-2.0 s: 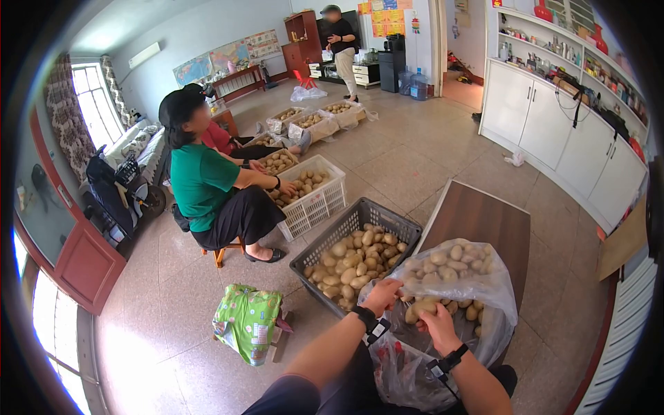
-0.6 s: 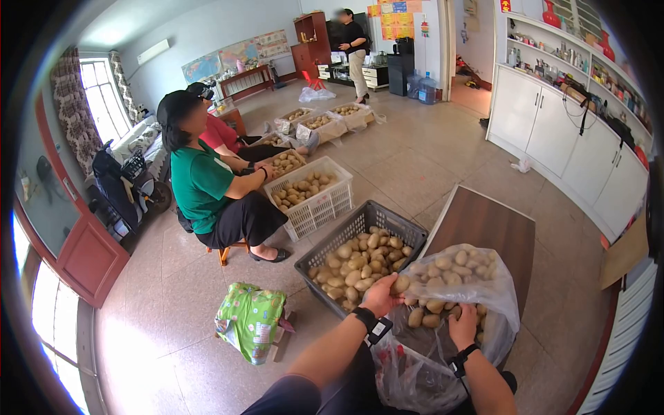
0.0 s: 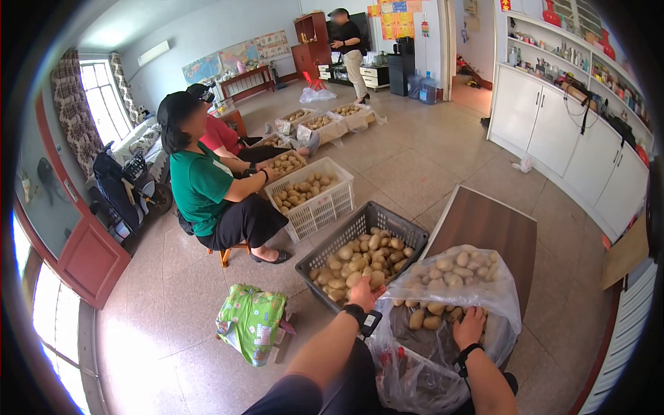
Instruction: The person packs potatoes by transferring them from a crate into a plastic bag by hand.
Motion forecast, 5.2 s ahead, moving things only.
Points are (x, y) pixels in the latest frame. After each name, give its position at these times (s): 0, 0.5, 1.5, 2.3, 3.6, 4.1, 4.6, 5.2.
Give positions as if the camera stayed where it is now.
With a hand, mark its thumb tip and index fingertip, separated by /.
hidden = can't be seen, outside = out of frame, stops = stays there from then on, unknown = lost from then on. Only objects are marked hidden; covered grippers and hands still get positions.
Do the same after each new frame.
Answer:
left hand: (367, 274)/(372, 276) (364, 275)/(366, 274) (362, 278)/(362, 274) (360, 278)/(359, 273) unknown
right hand: (459, 323)/(470, 309) (469, 318)/(484, 304) (474, 320)/(486, 304) (466, 328)/(474, 315) unknown

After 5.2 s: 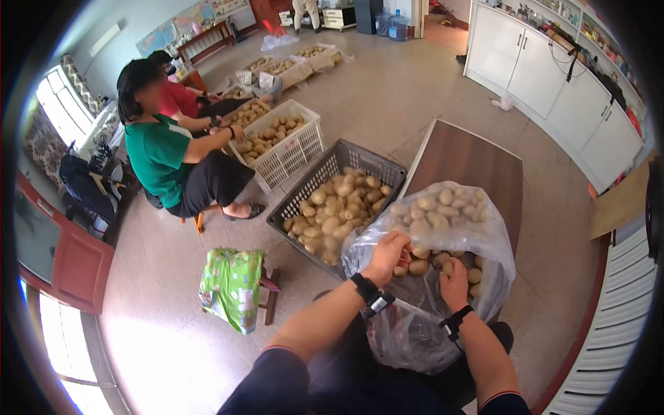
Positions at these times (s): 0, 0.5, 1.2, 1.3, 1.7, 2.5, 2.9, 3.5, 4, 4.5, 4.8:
potato: (448, 268) (413, 267) (355, 222) (347, 220) (330, 223) hidden hidden hidden hidden hidden hidden
potato: hidden hidden (458, 270) (459, 272) (449, 278) (449, 280) (434, 280) (422, 274) (405, 240) (350, 221) (339, 224)
left hand: (407, 238)/(410, 242) (412, 246)/(415, 253) (348, 215)/(355, 217) (339, 218)/(346, 217) (337, 221)/(332, 222) (381, 228)/(384, 226) (410, 248)/(411, 248) (432, 266)/(431, 271) (402, 228)/(406, 231) (342, 215)/(346, 213) (336, 218)/(339, 216)
right hand: (444, 273)/(453, 258) (424, 254)/(415, 269) (451, 276)/(464, 263) (455, 277)/(470, 263) (446, 287)/(459, 267) (434, 299)/(435, 283) (440, 277)/(437, 274) (434, 263)/(422, 274) (456, 276)/(467, 268) (468, 273)/(482, 263) (468, 272)/(483, 263)

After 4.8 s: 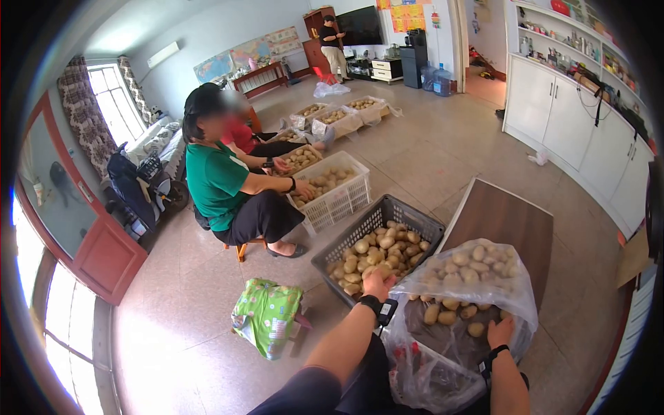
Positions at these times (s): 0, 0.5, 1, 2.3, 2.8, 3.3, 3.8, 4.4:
potato: hidden (491, 316) (480, 320) (444, 313) (409, 275) (380, 275) (377, 274) hidden
left hand: (378, 266)/(380, 265) (388, 277)/(381, 272) (377, 268)/(383, 267) (450, 299)/(452, 305) (405, 266)/(411, 269) (377, 270)/(380, 268) (381, 273)/(380, 266) (374, 269)/(377, 267)
right hand: (492, 323)/(508, 315) (485, 323)/(501, 311) (471, 330)/(480, 317) (452, 308)/(453, 310) (483, 335)/(499, 320) (486, 334)/(502, 321) (474, 343)/(482, 330) (473, 346)/(485, 330)

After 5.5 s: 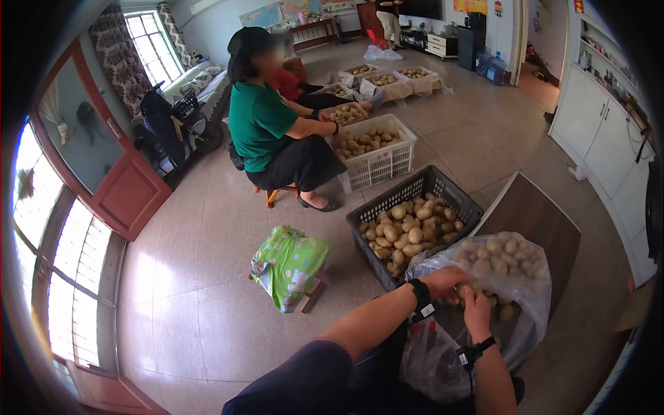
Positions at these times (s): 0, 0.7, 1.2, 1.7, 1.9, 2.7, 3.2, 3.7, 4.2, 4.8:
potato: (463, 290) (465, 294) (459, 274) (429, 250) (423, 247) (412, 242) hidden hidden hidden hidden
potato: hidden (498, 345) (498, 345) (497, 340) (497, 339) (495, 332) (484, 327) (466, 296) (438, 251) hidden
left hand: (471, 275)/(469, 283) (471, 281)/(469, 286) (460, 275)/(463, 269) (424, 242)/(427, 244) (418, 241)/(421, 242) (408, 235)/(413, 238) (426, 243)/(427, 244) (471, 282)/(469, 291) (428, 242)/(427, 241) (444, 262)/(438, 259)
right hand: (468, 288)/(470, 294) (470, 294)/(471, 306) (475, 308)/(480, 309) (479, 337)/(494, 324) (481, 340)/(496, 327) (492, 333)/(501, 326) (485, 329)/(485, 322) (469, 290)/(460, 300) (462, 335)/(471, 338) (475, 340)/(477, 342)

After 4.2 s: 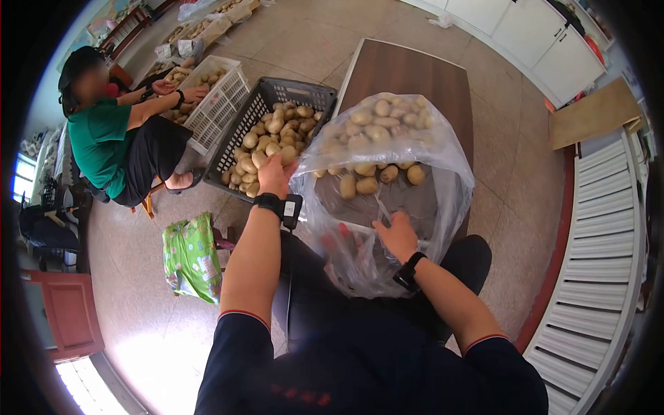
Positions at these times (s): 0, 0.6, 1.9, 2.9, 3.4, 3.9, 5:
left hand: (281, 153)/(281, 152) (308, 161)/(303, 162) (336, 171)/(334, 171) (328, 159)/(327, 150) stops
right hand: (376, 222)/(391, 220) (396, 220)/(401, 219) (398, 236)/(405, 238) (393, 156)/(395, 154) (454, 210)/(455, 208) unknown

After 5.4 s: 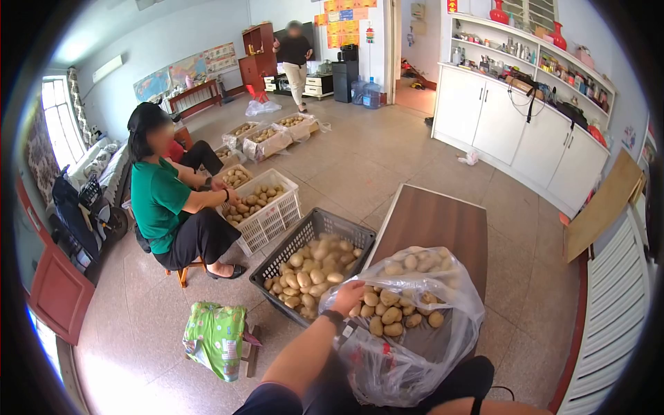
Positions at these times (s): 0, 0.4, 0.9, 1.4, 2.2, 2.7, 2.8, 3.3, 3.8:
potato: hidden hidden hidden hidden (401, 280) (385, 296) (377, 300) (330, 282) hidden
left hand: (364, 288)/(365, 283) (355, 288)/(355, 284) (355, 287)/(357, 282) (356, 293)/(362, 286) (368, 287)/(370, 286) (374, 287)/(375, 292) (373, 289)/(375, 292) (337, 284)/(330, 277) (322, 287)/(321, 287)
right hand: outside (384, 326)/(378, 329) (393, 292)/(389, 302) (415, 273)/(409, 283) (405, 290)/(400, 277) (379, 302)/(385, 294) (373, 304)/(376, 290) (397, 321)/(403, 308) (414, 335)/(421, 324)

